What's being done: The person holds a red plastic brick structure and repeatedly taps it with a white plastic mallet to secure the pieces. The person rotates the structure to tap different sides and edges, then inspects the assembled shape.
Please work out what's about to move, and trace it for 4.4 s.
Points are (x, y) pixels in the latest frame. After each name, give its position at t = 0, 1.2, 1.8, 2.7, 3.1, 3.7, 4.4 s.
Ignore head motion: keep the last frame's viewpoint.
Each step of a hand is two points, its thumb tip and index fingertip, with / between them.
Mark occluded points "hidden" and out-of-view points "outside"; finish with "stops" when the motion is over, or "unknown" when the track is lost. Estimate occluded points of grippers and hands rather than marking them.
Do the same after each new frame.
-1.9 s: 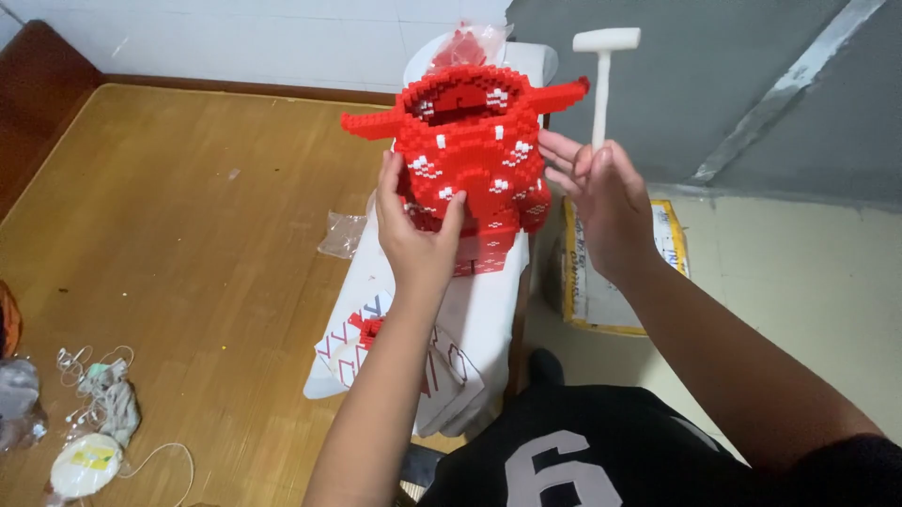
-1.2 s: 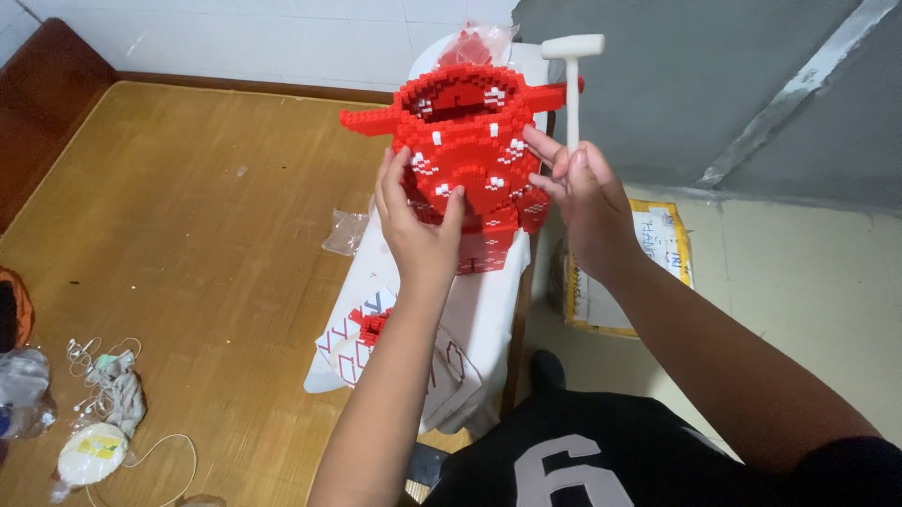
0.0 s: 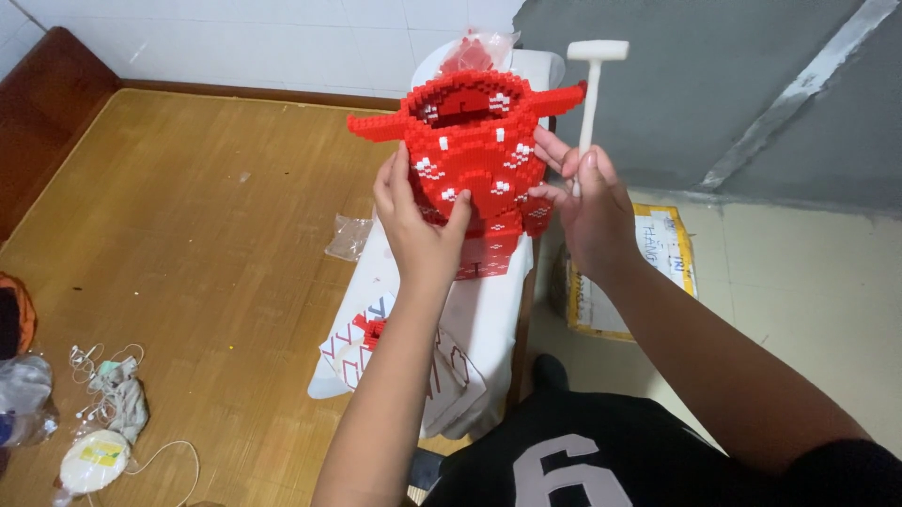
white plastic mallet: (592, 92) (591, 73) (570, 97) (536, 92) (532, 79) (428, 132) (424, 116)
left hand: (464, 191)/(401, 144) (469, 181)/(394, 141) (459, 184)/(429, 155) (469, 171)/(327, 137) (462, 168)/(407, 123) (473, 181)/(392, 140) (469, 179)/(395, 145)
right hand: (594, 149)/(564, 176) (596, 140)/(564, 164) (583, 163)/(554, 190) (586, 147)/(562, 172) (588, 144)/(566, 173) (481, 152)/(489, 185) (480, 143)/(481, 164)

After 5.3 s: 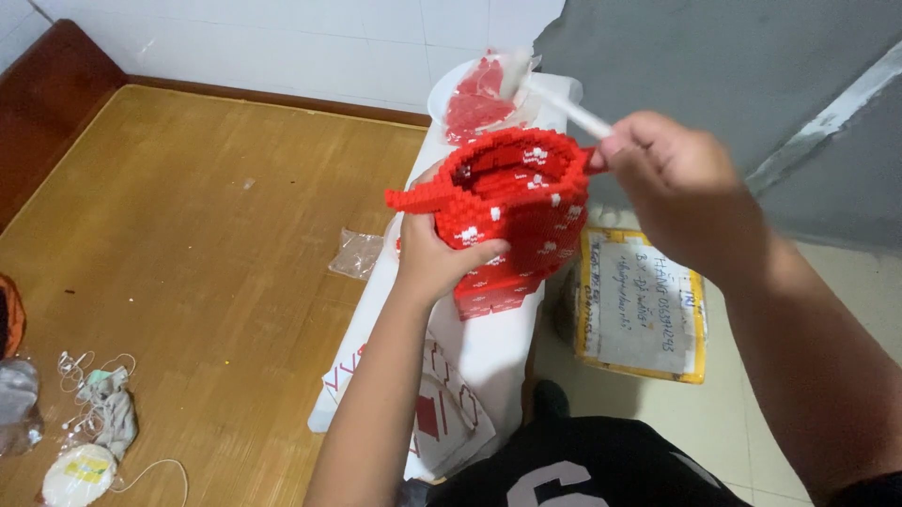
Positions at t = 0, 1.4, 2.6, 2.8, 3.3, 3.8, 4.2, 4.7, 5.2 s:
red and white brick figure: (510, 217) (509, 217) (552, 223) (540, 225) (545, 220) (540, 223) stops
white plastic mallet: (552, 100) (592, 110) (634, 112) (637, 115) (649, 112) (627, 123) (621, 125) (706, 34) (656, 62)
left hand: (505, 242)/(456, 162) (500, 244)/(463, 168) (538, 169)/(537, 161) (538, 123)/(559, 105) (488, 104)/(505, 142) (432, 87)/(546, 152) (426, 95)/(520, 152) (425, 91)/(509, 154) (426, 94)/(513, 158)
right hand: (611, 143)/(601, 178) (643, 159)/(649, 185) (700, 162)/(674, 194) (703, 164)/(675, 196) (719, 165)/(690, 196) (695, 164)/(671, 201) (684, 163)/(665, 194) (742, 126)/(705, 146) (692, 152)/(681, 165)

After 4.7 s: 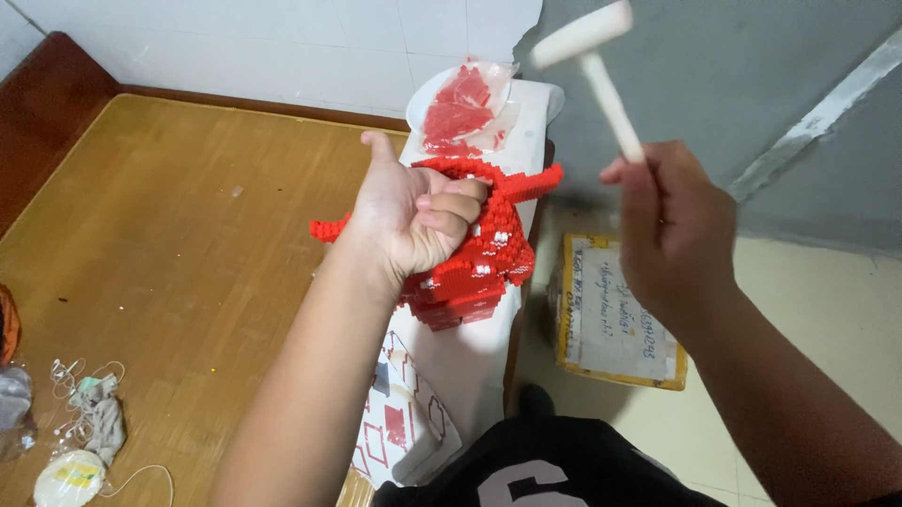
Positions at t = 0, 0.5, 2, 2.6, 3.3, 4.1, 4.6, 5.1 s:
red and white brick figure: (474, 251) (473, 252) (454, 253) (454, 250) (440, 250) (434, 252) (419, 255) (435, 252)
white plastic mallet: (598, 76) (568, 96) (514, 196) (571, 168) (438, 173) (397, 217) (361, 210) (491, 172)
left hand: (358, 121)/(439, 183) (358, 123)/(442, 187) (433, 280)/(415, 229) (431, 297)/(421, 238) (374, 258)/(339, 199) (367, 244)/(357, 224) (351, 239)/(342, 204) (341, 254)/(290, 208)
right hand: (634, 167)/(609, 183) (605, 185)/(602, 194) (574, 241)/(558, 269) (616, 246)/(600, 269) (501, 206)/(501, 248) (449, 233)/(469, 273) (422, 228)/(427, 265) (556, 235)/(538, 263)

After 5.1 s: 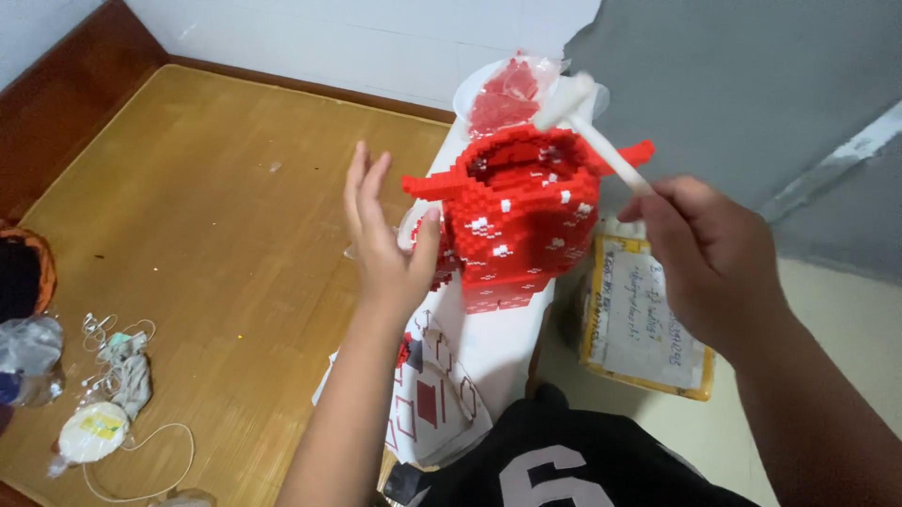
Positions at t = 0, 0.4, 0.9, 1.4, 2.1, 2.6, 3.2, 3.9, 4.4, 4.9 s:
white plastic mallet: (592, 135) (579, 184) (623, 177) (741, 133) (683, 136) (663, 161) (583, 172) (484, 171) (465, 189) (604, 151)
left hand: (429, 208)/(387, 158) (496, 238)/(479, 188) (503, 234)/(475, 190) (504, 237)/(457, 179) (502, 241)/(454, 179) (501, 243)/(442, 178) (508, 244)/(444, 171) (505, 242)/(453, 181) (503, 245)/(453, 191) (504, 241)/(457, 188)
right hand: (656, 200)/(628, 231) (642, 237)/(624, 255) (673, 237)/(657, 262) (756, 224)/(713, 236) (721, 214)/(689, 233) (675, 249)/(640, 267) (615, 235)/(591, 245) (528, 228)/(533, 234) (514, 230)/(518, 242) (650, 218)/(624, 241)

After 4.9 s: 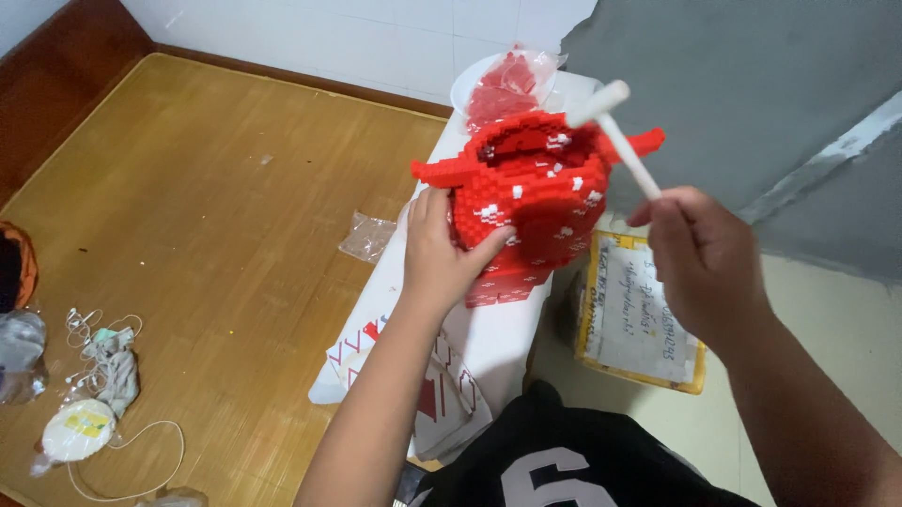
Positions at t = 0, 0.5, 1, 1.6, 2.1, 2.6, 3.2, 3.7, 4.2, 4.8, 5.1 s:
red and white brick figure: (527, 206) (531, 200) (530, 198) (526, 193) (527, 187) (535, 185) (535, 207) (530, 218) (541, 235) (546, 259) (548, 265)
white plastic mallet: (616, 137) (780, 144) (595, 187) (706, 139) (708, 107) (723, 124) (674, 159) (683, 148) (657, 154) (678, 168) (680, 166)
left hand: (511, 229)/(463, 175) (510, 228)/(467, 181) (509, 229)/(465, 182) (519, 238)/(452, 176) (547, 229)/(458, 182) (524, 244)/(453, 192) (510, 271)/(458, 200) (500, 278)/(459, 197) (496, 290)/(469, 209) (499, 283)/(464, 203) (503, 285)/(455, 201)
right hand: (662, 204)/(633, 228) (801, 235)/(752, 250) (648, 239)/(639, 258) (683, 205)/(665, 218) (692, 179)/(677, 191) (672, 217)/(672, 211) (627, 234)/(631, 247) (626, 232)/(636, 235) (625, 240)/(632, 243) (639, 234)/(650, 242) (636, 231)/(647, 237)

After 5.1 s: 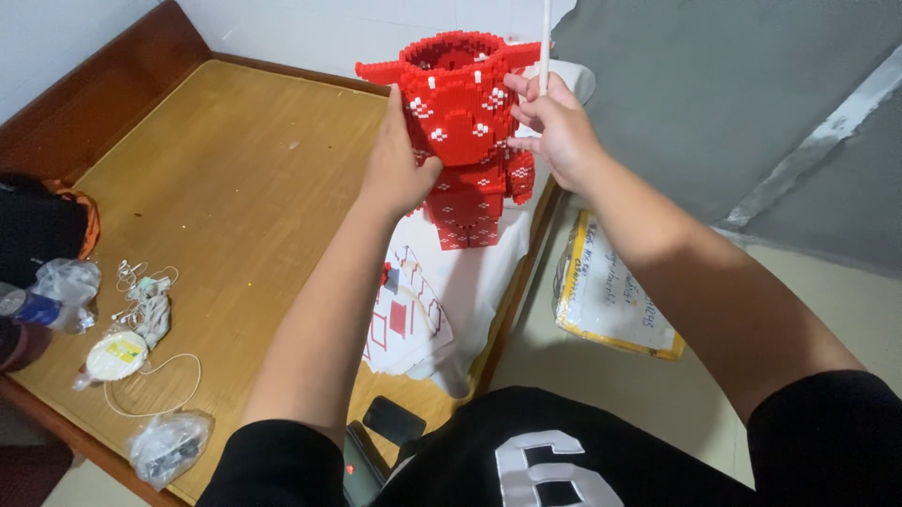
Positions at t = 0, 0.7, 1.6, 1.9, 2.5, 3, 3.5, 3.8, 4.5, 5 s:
white plastic mallet: (545, 42) (540, 36) (465, 72) (451, 75) (461, 39) (441, 73) (502, 23) (473, 89) (486, 101) (480, 118)
left hand: (430, 159)/(391, 87) (439, 169)/(404, 95) (416, 126)/(402, 66) (410, 131)/(405, 67) (426, 117)/(409, 72) (422, 118)/(408, 75) (423, 119)/(408, 75) (419, 119)/(407, 72) (401, 151)/(449, 169) (394, 143)/(446, 166)
right hand: (525, 106)/(529, 105) (524, 106)/(525, 110) (504, 100)/(505, 125) (491, 98)/(493, 123) (478, 86)/(480, 102) (477, 103)/(488, 130) (525, 88)/(521, 102) (510, 129)/(524, 137) (521, 136)/(523, 146) (518, 149)/(521, 158)

